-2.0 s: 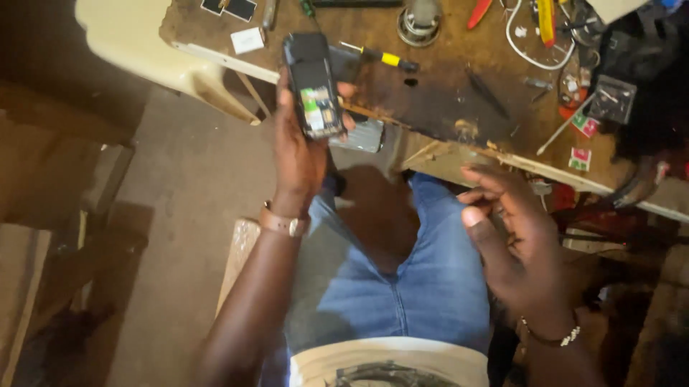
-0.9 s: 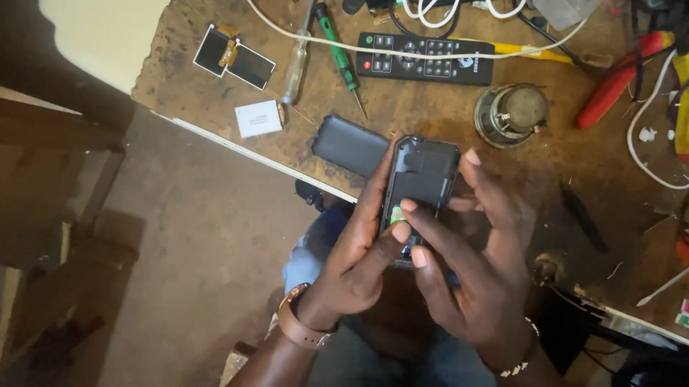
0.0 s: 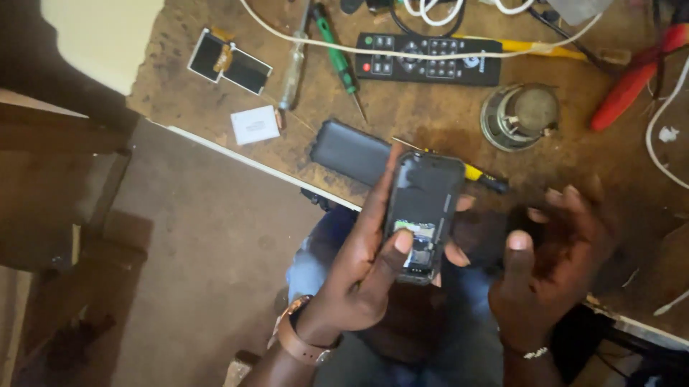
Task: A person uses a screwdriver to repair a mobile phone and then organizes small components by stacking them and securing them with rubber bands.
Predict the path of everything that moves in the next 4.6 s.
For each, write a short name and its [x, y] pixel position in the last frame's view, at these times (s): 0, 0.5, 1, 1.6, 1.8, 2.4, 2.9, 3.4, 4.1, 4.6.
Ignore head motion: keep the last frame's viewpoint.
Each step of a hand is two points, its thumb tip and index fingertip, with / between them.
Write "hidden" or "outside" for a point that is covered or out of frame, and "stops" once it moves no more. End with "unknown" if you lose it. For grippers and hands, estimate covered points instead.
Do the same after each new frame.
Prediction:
black keypad mobile phone: [423, 217] [430, 223] [434, 225] [332, 175] [328, 175] [344, 178] [405, 197] [333, 167] [281, 147] [316, 156]
yellow and black screwdriver: [468, 172] [468, 172] [468, 172] [468, 172] [468, 172] [468, 172] [468, 172] [468, 172] [604, 192] [637, 185]
left hand: [407, 235]/[398, 147] [422, 256]/[396, 156] [412, 241]/[412, 158] [302, 217]/[294, 133] [293, 214]/[292, 133] [293, 215]/[311, 150] [382, 206]/[400, 153] [286, 199]/[302, 115] [228, 178]/[247, 108] [264, 185]/[281, 111]
right hand: [525, 235]/[572, 198] [505, 226]/[534, 196] [500, 225]/[526, 198] [507, 230]/[521, 199] [505, 229]/[521, 199] [504, 229]/[517, 202] [521, 241]/[524, 213] [585, 219]/[597, 202] [598, 204]/[629, 186] [664, 214]/[644, 181]

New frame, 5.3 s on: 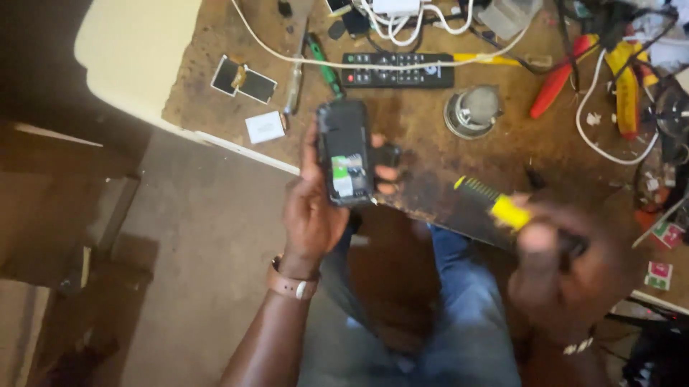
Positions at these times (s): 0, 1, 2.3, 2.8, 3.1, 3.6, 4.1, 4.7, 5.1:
black keypad mobile phone: [347, 153] [341, 153] [319, 148] [321, 147] [327, 148] [334, 155] [331, 153] [324, 161] [329, 154]
yellow and black screwdriver: [508, 212] [420, 243] [389, 204] [389, 201] [394, 201] [545, 128] [546, 130] stops
left hand: [314, 167]/[325, 116] [333, 180]/[324, 111] [302, 151]/[312, 117] [303, 151]/[319, 118] [302, 151]/[294, 109] [308, 154]/[321, 123] [301, 156]/[322, 120] [286, 167]/[340, 148] [291, 141]/[363, 142]
right hand: [542, 221]/[519, 203] [414, 252]/[420, 238] [378, 213]/[372, 178] [375, 203]/[374, 174] [396, 216]/[366, 185] [562, 141]/[578, 124] [488, 175]/[502, 138] outside unknown

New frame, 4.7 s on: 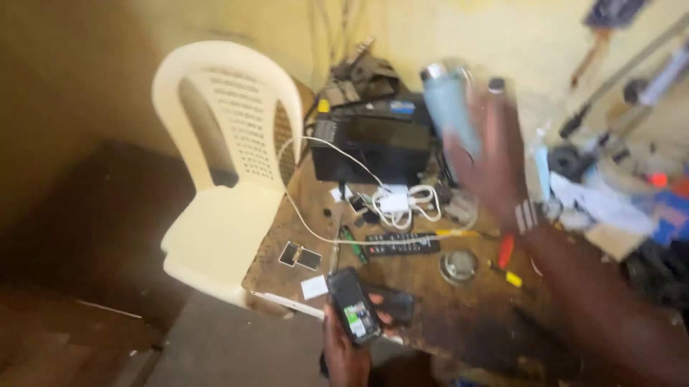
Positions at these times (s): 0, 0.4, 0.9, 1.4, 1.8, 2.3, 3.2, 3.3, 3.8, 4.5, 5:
black keypad mobile phone: [354, 306] [356, 302] [360, 321] [325, 319] [347, 317] [324, 316] [396, 330] [400, 332] [403, 332] [411, 332] [384, 319]
yellow phone battery: hidden hidden hidden hidden [396, 301] [358, 305] [450, 327] [459, 326] [439, 324] [411, 344] [386, 328]
red universal battery charger: hidden hidden hidden hidden [423, 335] [429, 256] [353, 222] stops
left hand: [326, 313]/[365, 297] [327, 294]/[380, 292] [334, 315]/[387, 313] [343, 322]/[343, 299] [375, 325]/[363, 307] [352, 308]/[337, 294] [357, 304]/[401, 295] [364, 306]/[402, 279] [382, 313]/[422, 299] [395, 315]/[417, 289] [367, 308]/[385, 287]

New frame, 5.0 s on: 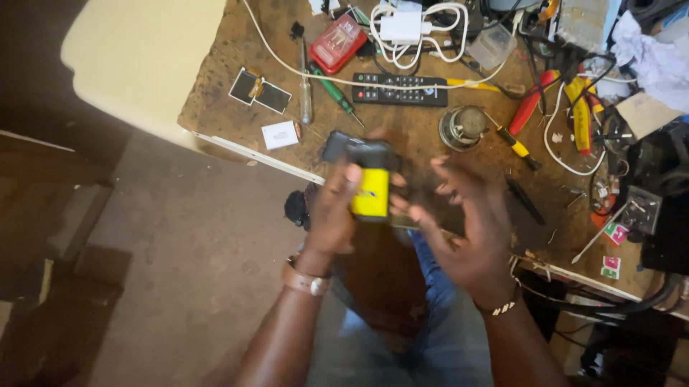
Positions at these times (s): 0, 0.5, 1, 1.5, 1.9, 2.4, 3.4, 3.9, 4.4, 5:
black keypad mobile phone: [369, 183] [308, 158] [365, 171] [397, 197] outside outside outside outside outside outside
dark phone back cover: [347, 148] [370, 163] [471, 201] [398, 196] outside outside outside outside outside outside
yellow phone battery: [370, 192] [315, 168] [366, 178] hidden hidden hidden hidden hidden hidden hidden
left hand: [350, 168]/[374, 144] [290, 143]/[305, 132] [342, 158]/[383, 154] [407, 203]/[406, 159] outside/[495, 315] outside outside outside outside outside
right hand: [411, 207]/[436, 164] [388, 193]/[391, 169] [521, 166]/[506, 160] [436, 179]/[437, 145] outside/[503, 340] outside outside outside outside outside

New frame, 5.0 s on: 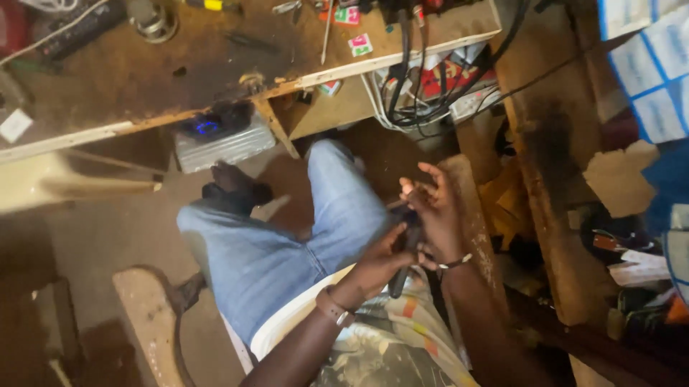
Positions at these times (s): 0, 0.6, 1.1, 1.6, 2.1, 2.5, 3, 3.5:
black keypad mobile phone: [405, 254] [387, 226] [374, 205] [330, 212] [266, 204] [277, 196] [272, 191] [264, 193]
dark phone back cover: [407, 254] [389, 226] hidden hidden hidden hidden hidden hidden
black charging cable: hidden [420, 226] [401, 253] [397, 246] [291, 224] [287, 222] [300, 214] [294, 220]
left hand: [431, 260]/[425, 232] [404, 216]/[398, 204] [379, 186]/[372, 186] [328, 188]/[327, 192] [251, 194]/[251, 186] [263, 186]/[262, 178] [242, 186]/[242, 180] [241, 184]/[232, 178]
right hand: [408, 190]/[422, 171] [432, 209]/[430, 175] [399, 280]/[400, 211] [406, 249]/[389, 233] [293, 229]/[279, 213] [293, 227]/[283, 214] [300, 219]/[305, 222] [293, 224]/[307, 231]

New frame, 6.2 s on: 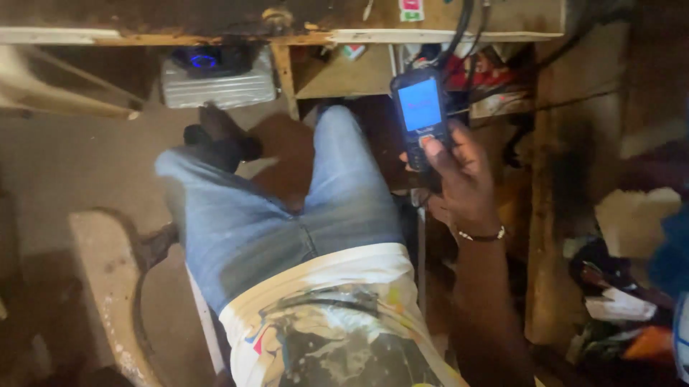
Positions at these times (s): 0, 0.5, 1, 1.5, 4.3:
right hand: [431, 144]/[425, 134] [424, 135]/[417, 124] [428, 137]/[419, 121] [422, 138]/[415, 125] [385, 117]/[393, 118]

